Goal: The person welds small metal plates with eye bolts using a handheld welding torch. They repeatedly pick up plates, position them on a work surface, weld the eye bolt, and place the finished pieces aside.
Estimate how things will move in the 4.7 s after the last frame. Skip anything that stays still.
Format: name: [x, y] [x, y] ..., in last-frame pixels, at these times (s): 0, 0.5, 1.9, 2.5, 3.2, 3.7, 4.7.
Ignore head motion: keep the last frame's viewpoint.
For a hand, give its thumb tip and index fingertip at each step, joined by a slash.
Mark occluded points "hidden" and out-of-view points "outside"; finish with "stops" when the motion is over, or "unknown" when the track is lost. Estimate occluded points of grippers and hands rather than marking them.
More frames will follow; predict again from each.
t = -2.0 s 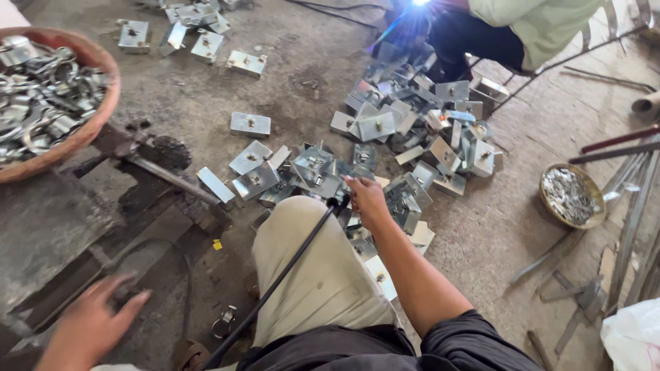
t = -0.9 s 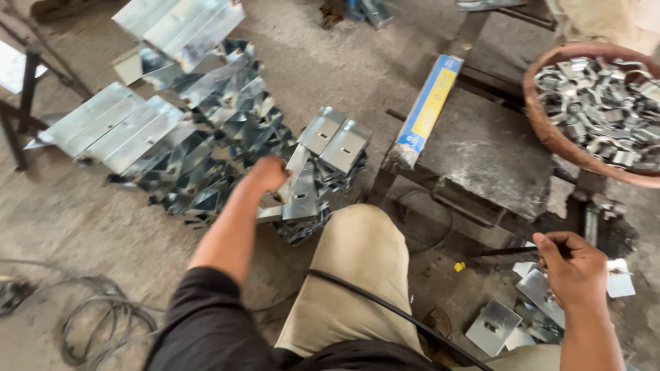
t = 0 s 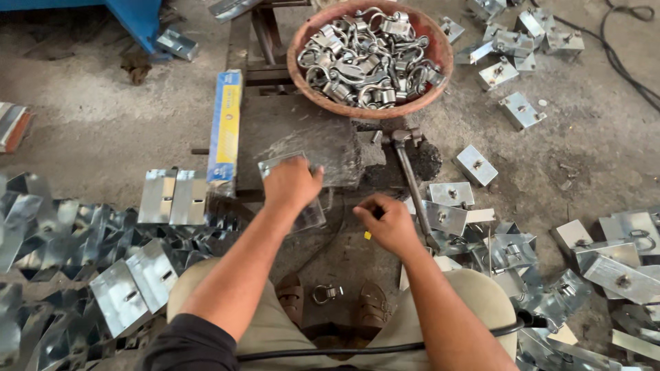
slotted box-shaped metal plate: [295, 194] [291, 175] [303, 196] [290, 165] [296, 151] stops
metal eye bolt ring: hidden hidden [295, 186] [290, 164] [297, 148] stops
metal-handled hammer: [409, 177] [409, 177] [398, 146] [411, 170] stops
black welding torch with electrode: [530, 321] [530, 321] [530, 321] [530, 321] [524, 327] [587, 252] [384, 221]
left hand: [322, 171]/[305, 172] [388, 101]/[376, 91] [295, 168]/[287, 153] [294, 210]/[290, 186] [296, 144]/[291, 140] stops
right hand: [357, 211]/[362, 210] [366, 200]/[368, 198] [394, 185]/[404, 178] [416, 200]/[423, 183] [522, 294]/[521, 312] [590, 256]/[596, 245] [361, 240]/[399, 214]

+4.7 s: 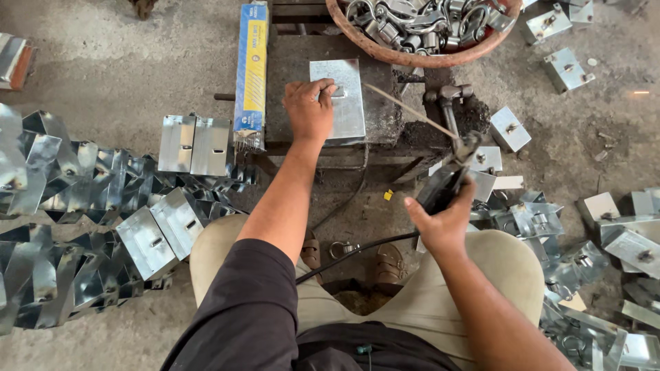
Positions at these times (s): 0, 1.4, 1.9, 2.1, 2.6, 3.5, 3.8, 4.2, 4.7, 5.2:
slotted box-shaped metal plate: [339, 99] [339, 99] [339, 99] [339, 99] [339, 99] [359, 107] [360, 103] [352, 122] [357, 115] hidden
metal eye bolt ring: [338, 92] hidden hidden hidden [336, 92] [358, 89] [365, 106] [353, 120] hidden hidden
black welding torch with electrode: [445, 181] [426, 178] [446, 176] [459, 168] [474, 175] [518, 191] [515, 193] [485, 201] [469, 189] [477, 189]
left hand: [333, 89]/[332, 86] [329, 87]/[331, 83] [331, 85]/[331, 80] [333, 85]/[331, 82] [319, 80]/[309, 69] [314, 149]/[373, 153] [328, 126]/[331, 112] [312, 160]/[307, 101] [317, 154]/[311, 90] [318, 151]/[310, 87]
right hand: [408, 200]/[450, 175] [393, 200]/[427, 171] [407, 192]/[440, 175] [426, 183]/[453, 168] [434, 184]/[459, 170] [497, 173]/[501, 168] [479, 177]/[493, 170] [443, 187]/[469, 171] [430, 192]/[448, 177] [438, 192]/[460, 168]

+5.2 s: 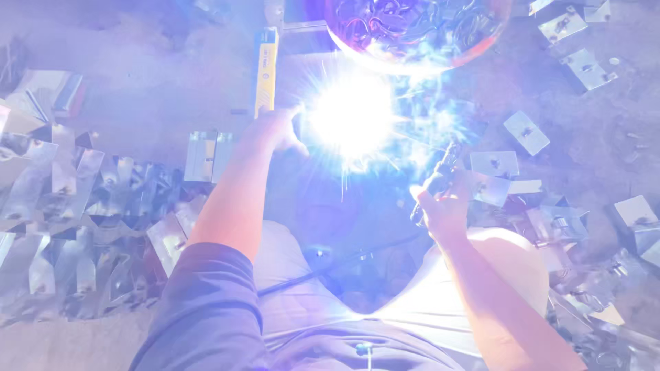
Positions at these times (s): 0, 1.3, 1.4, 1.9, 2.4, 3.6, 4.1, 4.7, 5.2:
black welding torch with electrode: [437, 180] [432, 185] [433, 184] [437, 184] [343, 218] [325, 205] [327, 204] [335, 206] [482, 193]
left hand: [305, 159]/[298, 101] [303, 158]/[300, 105] [303, 157]/[298, 104] [309, 150]/[294, 102] [369, 233]/[374, 211] [374, 220]/[379, 205] [375, 219]/[380, 207] [376, 221]/[382, 210] [348, 217]/[355, 183]
right hand: [417, 191]/[438, 167] [415, 187]/[432, 172] [414, 187]/[432, 170] [434, 176]/[450, 159] [314, 238]/[319, 199] [300, 226]/[301, 190] [302, 224]/[305, 188] [306, 223]/[308, 187] [563, 172]/[527, 169]

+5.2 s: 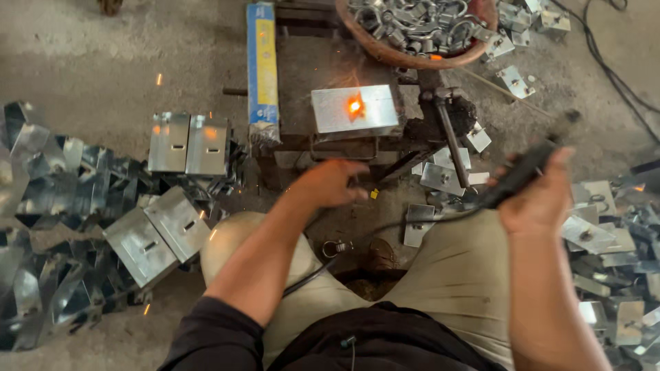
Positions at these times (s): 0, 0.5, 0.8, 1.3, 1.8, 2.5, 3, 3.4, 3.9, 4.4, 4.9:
slotted box-shaped metal plate: [355, 109] [343, 99] [337, 104] outside [626, 284] hidden hidden hidden hidden hidden hidden
slotted box-shaped metal plate: [179, 223] hidden hidden hidden hidden [177, 221] [176, 176] [321, 147] [355, 140] [347, 144] [347, 144]
metal eye bolt ring: [355, 106] [341, 98] [338, 106] outside [624, 283] hidden hidden hidden hidden hidden hidden
black welding torch with electrode: [526, 169] [499, 264] [483, 260] [508, 270] [524, 264] hidden hidden [527, 272] stops
left hand: [362, 198]/[365, 167] [317, 134]/[319, 73] [340, 135]/[352, 94] outside [302, 197]/[297, 171] [202, 225]/[184, 226] [181, 188]/[182, 185] [306, 153]/[299, 152] [377, 127]/[355, 125] [407, 65]/[399, 58] [399, 65]/[392, 71]
right hand: [564, 158]/[530, 156] [502, 257]/[486, 253] [496, 262]/[485, 267] [517, 265]/[510, 267] [552, 236]/[544, 237] [486, 152]/[485, 151] [467, 148]/[467, 147] [421, 139]/[418, 138] [399, 168]/[399, 165] [404, 161]/[402, 158] [422, 154]/[420, 151]

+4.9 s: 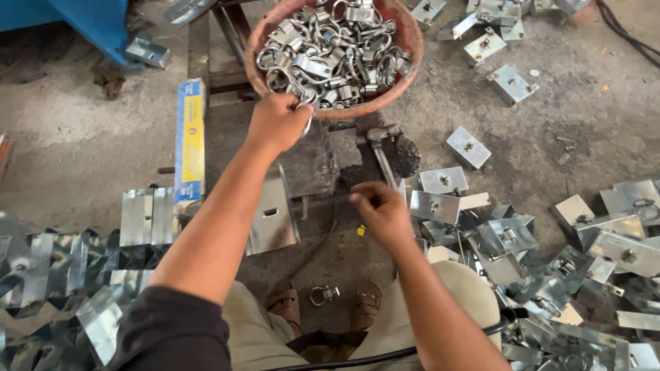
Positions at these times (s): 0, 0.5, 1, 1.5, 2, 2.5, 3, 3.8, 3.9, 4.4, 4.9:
slotted box-shaped metal plate: [270, 211] [270, 211] [270, 211] [270, 211] [270, 211] [270, 211] [273, 219] [253, 168] [258, 162] stops
metal eye bolt ring: [303, 115] [245, 178] [250, 189] [263, 184] [261, 182] [262, 190] [267, 203] [246, 165] [249, 161] [253, 155] [253, 156]
metal-handled hammer: [384, 163] [381, 159] [351, 159] [322, 183] [280, 219] [276, 228] [350, 179] [342, 187] stops
black welding torch with electrode: [514, 315] [514, 315] [514, 315] [514, 315] [514, 315] [514, 315] [514, 315] [514, 315] [514, 315] [530, 318] [430, 219]
left hand: [306, 109]/[302, 117] [251, 162]/[251, 161] [258, 171]/[254, 168] [268, 165]/[265, 168] [265, 165]/[264, 164] [266, 173]/[266, 171] [270, 188]/[262, 175] [256, 178]/[247, 162] [252, 158]/[250, 147] [253, 150]/[249, 143] [252, 152]/[250, 149]
right hand: [355, 196]/[357, 191] [391, 192]/[402, 172] [370, 197]/[375, 188] [406, 268]/[415, 232] [335, 267]/[336, 245] [320, 266]/[326, 248] [382, 217]/[393, 209] [434, 209]/[446, 189] [496, 229]/[519, 212] [527, 280]/[522, 281] [495, 195]/[453, 186]

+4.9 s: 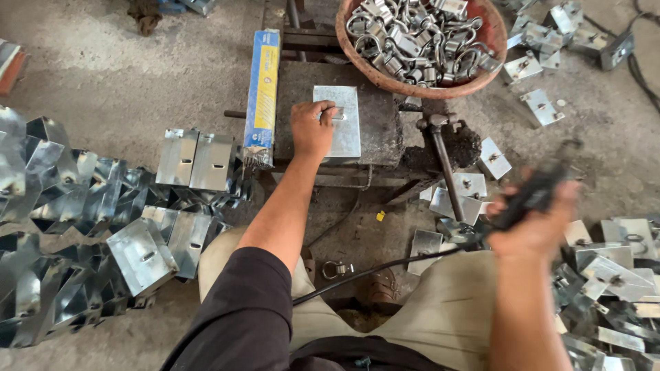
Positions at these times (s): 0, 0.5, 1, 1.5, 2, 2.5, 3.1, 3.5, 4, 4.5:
slotted box-shaped metal plate: [338, 122] [338, 122] [338, 122] [338, 122] [338, 122] [338, 122] [338, 122] [338, 122] [319, 119] [336, 121]
black welding torch with electrode: [530, 196] [429, 186] [421, 183] [419, 182] [418, 180] [417, 178] [443, 175] [457, 183] [472, 202] [477, 202]
left hand: [333, 110]/[331, 107] [332, 110]/[330, 106] [333, 110]/[331, 104] [331, 109]/[332, 103] [328, 109]/[331, 104] [330, 108]/[332, 103] [334, 108]/[330, 104] [334, 127]/[297, 111] [297, 135]/[294, 125] [298, 162]/[342, 155]
right hand: [576, 190]/[529, 178] [402, 199]/[430, 182] [388, 202]/[414, 180] [387, 201]/[413, 180] [386, 201]/[409, 185] [386, 201]/[409, 177] [412, 187]/[435, 166] [423, 187]/[445, 167] [443, 194]/[466, 171] [457, 193]/[468, 177]

